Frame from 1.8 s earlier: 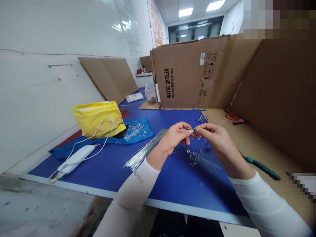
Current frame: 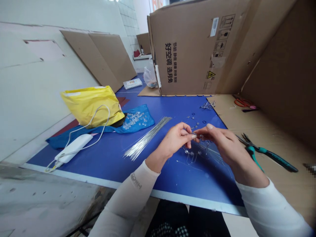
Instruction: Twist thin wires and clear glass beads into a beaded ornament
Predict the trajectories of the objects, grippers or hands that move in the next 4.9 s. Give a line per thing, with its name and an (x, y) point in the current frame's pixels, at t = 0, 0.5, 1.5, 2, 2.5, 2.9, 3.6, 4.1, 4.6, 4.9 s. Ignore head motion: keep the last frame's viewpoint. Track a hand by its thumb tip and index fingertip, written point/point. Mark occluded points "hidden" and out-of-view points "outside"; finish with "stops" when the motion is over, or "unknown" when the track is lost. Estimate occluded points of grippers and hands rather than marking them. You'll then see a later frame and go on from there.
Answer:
wire ornament with clear beads: (197, 147) (200, 156) (201, 157) (201, 159) (201, 159) (200, 157) (196, 149) (196, 152) stops
left hand: (198, 136)/(191, 133) (200, 142)/(194, 139) (201, 145)/(198, 145) (202, 145)/(198, 148) (202, 145)/(197, 146) (202, 144)/(197, 145) (196, 137)/(196, 138) (195, 137)/(194, 136) stops
right hand: (203, 128)/(196, 138) (200, 139)/(199, 144) (199, 141)/(199, 145) (201, 139)/(202, 140) (201, 143)/(199, 143) (200, 141)/(199, 143) (197, 139)/(198, 139) (199, 138)/(196, 140) (197, 137)/(198, 140) (198, 136)/(199, 140)

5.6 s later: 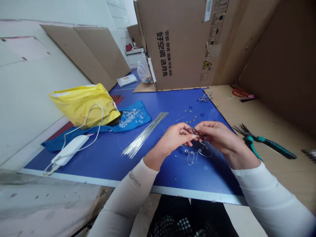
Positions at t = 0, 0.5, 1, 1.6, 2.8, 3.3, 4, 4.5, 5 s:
left hand: (196, 136)/(193, 133) (195, 135)/(192, 136) (196, 136)/(194, 138) (194, 135)/(192, 136) (188, 130)/(191, 130) (189, 132)/(193, 132) (193, 135)/(194, 133) stops

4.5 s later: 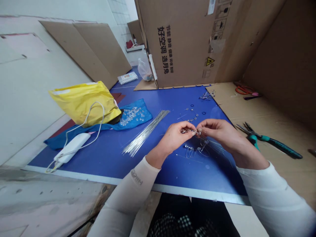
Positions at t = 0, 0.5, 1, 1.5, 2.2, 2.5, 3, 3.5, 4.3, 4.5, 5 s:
wire ornament with clear beads: (197, 143) (197, 144) (196, 143) (195, 142) (197, 143) (197, 144) (200, 148) (199, 150) (199, 149) (198, 149) (196, 148)
left hand: (195, 133)/(197, 132) (196, 133)/(196, 131) (194, 133)/(193, 129) (194, 134)/(193, 129) (197, 133)/(193, 128) (195, 134)/(191, 127) (198, 136)/(193, 129) (197, 136)/(192, 131) (199, 137)/(191, 131) (198, 136)/(191, 131) (196, 137)/(194, 132)
right hand: (197, 131)/(198, 132) (197, 130)/(198, 132) (196, 130)/(195, 132) (195, 130)/(197, 133) (196, 129)/(198, 133) (196, 130)/(195, 133) (198, 134)/(196, 135) (196, 136)/(196, 135) stops

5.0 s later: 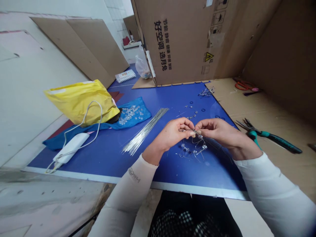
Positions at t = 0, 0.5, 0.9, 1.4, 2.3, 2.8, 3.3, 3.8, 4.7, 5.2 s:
wire ornament with clear beads: (196, 145) (196, 146) (195, 147) (196, 144) (197, 146) (197, 147) (197, 151) (197, 152) (198, 147) (196, 148)
right hand: (194, 134)/(195, 134) (196, 134)/(196, 134) (194, 136)/(198, 136) (194, 131)/(194, 131) (196, 134)/(197, 134) (196, 134)/(197, 134) (196, 136)/(199, 137) (201, 135)/(201, 138) (193, 132)/(195, 134) (197, 132)/(197, 135)

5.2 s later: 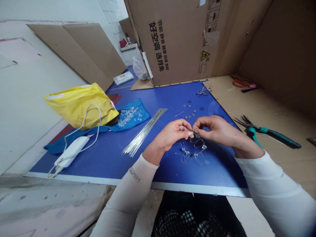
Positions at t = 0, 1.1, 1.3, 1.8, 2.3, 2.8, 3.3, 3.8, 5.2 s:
wire ornament with clear beads: (195, 147) (194, 138) (194, 138) (195, 138) (195, 138) (197, 139) (197, 141) (196, 141) (194, 141)
left hand: (194, 134)/(191, 130) (188, 126)/(187, 121) (188, 125)/(187, 122) (188, 125)/(189, 121) (188, 124)/(190, 122) (187, 123)/(191, 121) (189, 126)/(192, 123) (189, 125)/(191, 123) (193, 125)/(193, 125)
right hand: (195, 131)/(195, 134) (196, 126)/(193, 128) (196, 126)/(193, 129) (196, 124)/(196, 131) (196, 127)/(193, 127) (196, 124)/(197, 131) (197, 122)/(196, 130) (197, 125)/(198, 130) (197, 127)/(197, 132)

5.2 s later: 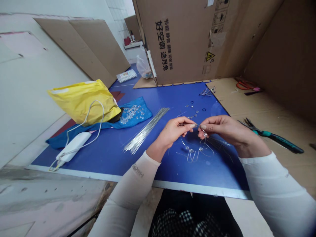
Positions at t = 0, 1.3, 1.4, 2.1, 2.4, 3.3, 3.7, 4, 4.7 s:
left hand: (196, 125)/(196, 125) (195, 126)/(194, 129) (195, 126)/(194, 129) (192, 124)/(189, 129) (192, 123)/(188, 128) (194, 125)/(194, 125) stops
right hand: (200, 127)/(200, 132) (200, 128)/(199, 131) (200, 129)/(199, 131) (202, 123)/(202, 124) (201, 122)/(202, 124) (204, 121)/(206, 124) (204, 121)/(206, 124) (203, 121)/(204, 123) (199, 123)/(199, 125)

